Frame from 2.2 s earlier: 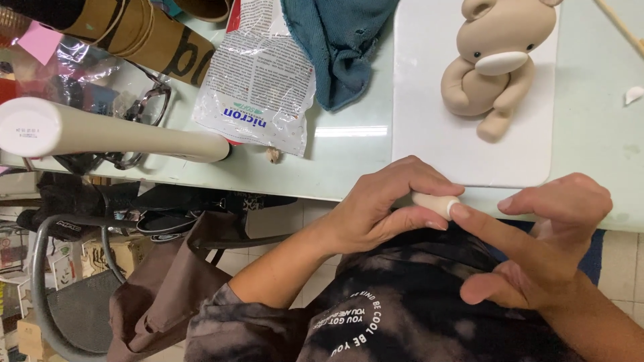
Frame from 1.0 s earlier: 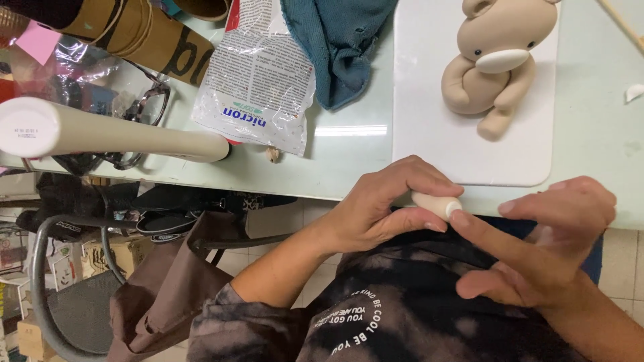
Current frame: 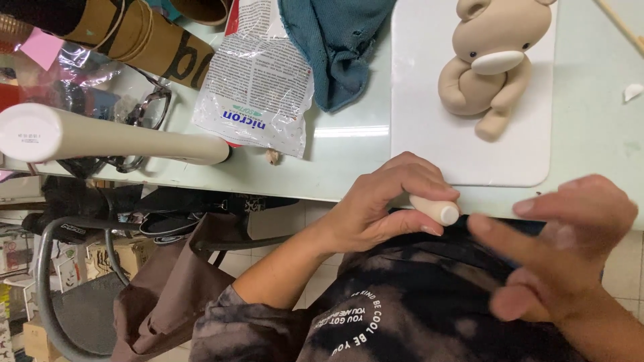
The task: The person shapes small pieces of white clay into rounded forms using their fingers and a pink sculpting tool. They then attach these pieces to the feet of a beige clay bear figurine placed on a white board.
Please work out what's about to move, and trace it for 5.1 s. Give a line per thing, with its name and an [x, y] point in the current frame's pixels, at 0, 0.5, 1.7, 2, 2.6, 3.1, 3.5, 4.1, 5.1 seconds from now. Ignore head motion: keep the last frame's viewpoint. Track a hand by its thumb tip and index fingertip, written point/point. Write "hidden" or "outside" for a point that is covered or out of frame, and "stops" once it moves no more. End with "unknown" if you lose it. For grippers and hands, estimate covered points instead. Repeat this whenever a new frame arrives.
beige clay leg with white foot pad: [436, 209] [438, 212] [437, 217] [435, 214] [438, 215] [446, 218] [449, 218] [450, 216] [438, 216]
left hand: [436, 229]/[450, 196] [440, 234]/[451, 198] [441, 237]/[450, 202] [441, 237]/[450, 201] [442, 236]/[451, 200] [448, 229]/[449, 204] [448, 223]/[453, 204] [450, 225]/[454, 203] [446, 239]/[459, 204]
right hand: [511, 320]/[481, 222] [577, 301]/[498, 204] [474, 318]/[458, 225] [490, 318]/[460, 218] [471, 311]/[457, 222] [462, 335]/[462, 224] [453, 325]/[464, 219] [462, 319]/[463, 219] [462, 305]/[458, 221]

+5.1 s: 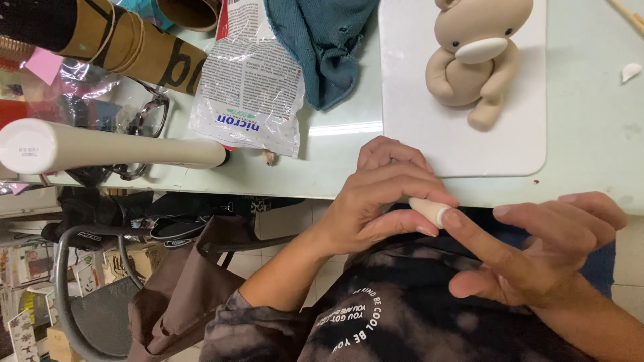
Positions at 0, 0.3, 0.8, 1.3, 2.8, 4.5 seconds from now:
beige clay leg with white foot pad: [430, 210] [434, 212] [426, 205] [427, 200] [422, 176] [426, 173]
left hand: [438, 232]/[449, 197] [438, 231]/[449, 200] [434, 226]/[432, 191] [433, 205]/[430, 189] [425, 182]/[415, 167] [426, 180]/[419, 165]
right hand: [457, 298]/[452, 214] [476, 305]/[474, 216] [470, 294]/[478, 215] [503, 200]/[521, 194] [574, 184]/[561, 176] outside

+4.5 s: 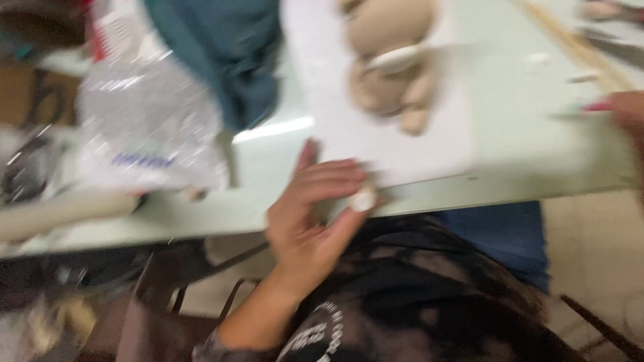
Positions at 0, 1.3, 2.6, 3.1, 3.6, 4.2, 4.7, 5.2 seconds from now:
beige clay leg with white foot pad: [362, 197] [374, 213] [379, 218] [381, 217] [374, 215] [375, 212] [372, 209] [363, 206]
pink sculpting tool: [602, 106] [447, 186] [455, 185] [451, 186] [453, 200] [447, 211] [440, 223] [449, 234]
left hand: [364, 204]/[354, 190] [371, 219]/[377, 198] [378, 222]/[381, 200] [376, 222]/[385, 200] [379, 217]/[373, 204] [378, 212]/[364, 206] [374, 208]/[359, 207] [372, 206]/[351, 204]
right hand: [587, 114]/[570, 125] [426, 186]/[417, 187] [434, 183]/[425, 189] [436, 187]/[425, 190] [429, 192]/[427, 191] [421, 196]/[424, 196] [410, 209]/[419, 212] [424, 221]/[426, 224]

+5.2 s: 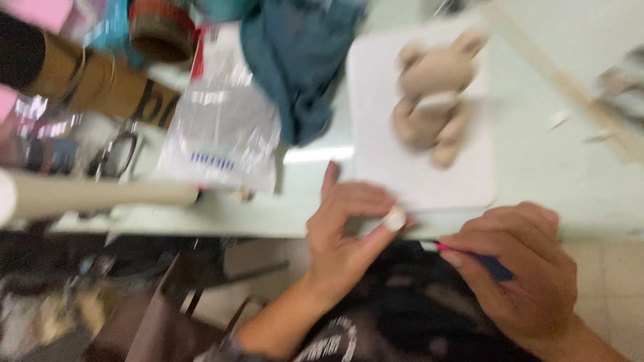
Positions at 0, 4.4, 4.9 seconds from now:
beige clay leg with white foot pad: [394, 217] [395, 159] [410, 156]
left hand: [402, 218]/[384, 214] [389, 171]/[402, 169] [405, 164]/[422, 166]

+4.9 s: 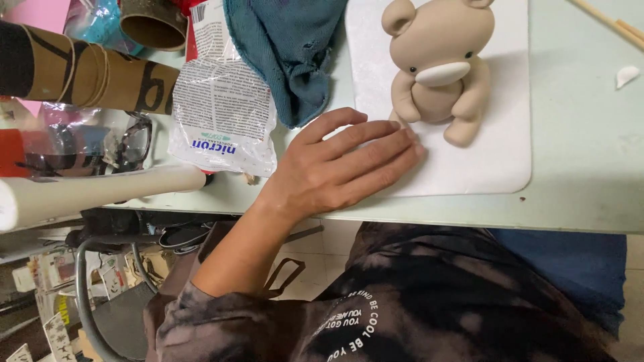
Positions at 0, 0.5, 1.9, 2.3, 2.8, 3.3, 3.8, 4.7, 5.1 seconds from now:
pink sculpting tool: hidden hidden [560, 127] [623, 143] outside outside stops
white clay piece: outside outside outside outside outside outside [507, 225] [533, 234] [528, 241]
left hand: [400, 145]/[420, 147] [388, 153]/[372, 107] [408, 158]/[395, 92] [395, 157]/[373, 91] [430, 253]/[429, 238] [427, 246]/[441, 235] [513, 244]/[514, 200] [502, 236]/[535, 241] [520, 260]/[534, 237]

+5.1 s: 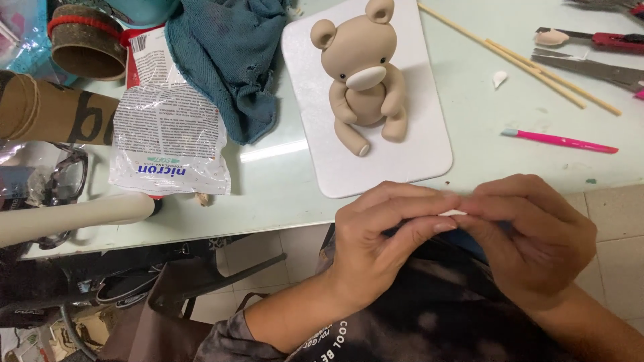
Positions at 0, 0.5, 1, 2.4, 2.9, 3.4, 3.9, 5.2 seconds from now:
white clay piece: [453, 213] [455, 220] [463, 224] [507, 153] [507, 153] [507, 153] [533, 127] [509, 137]
small white clay bit: hidden hidden hidden [555, 187] [539, 178] [524, 169] [509, 160] [434, 214]
left hand: [445, 222]/[451, 201] [442, 212]/[447, 214] [444, 214]/[453, 222] [481, 209]/[488, 190] [476, 203]/[480, 185] [425, 206]/[444, 167] [416, 208]/[429, 176] [334, 151]/[441, 116]
right hand: [458, 200]/[468, 206] [448, 219]/[461, 202] [468, 220]/[471, 213] [560, 174]/[570, 185] [549, 152]/[563, 147] [496, 150]/[511, 141] [550, 132]/[548, 129] [441, 237]/[445, 239]

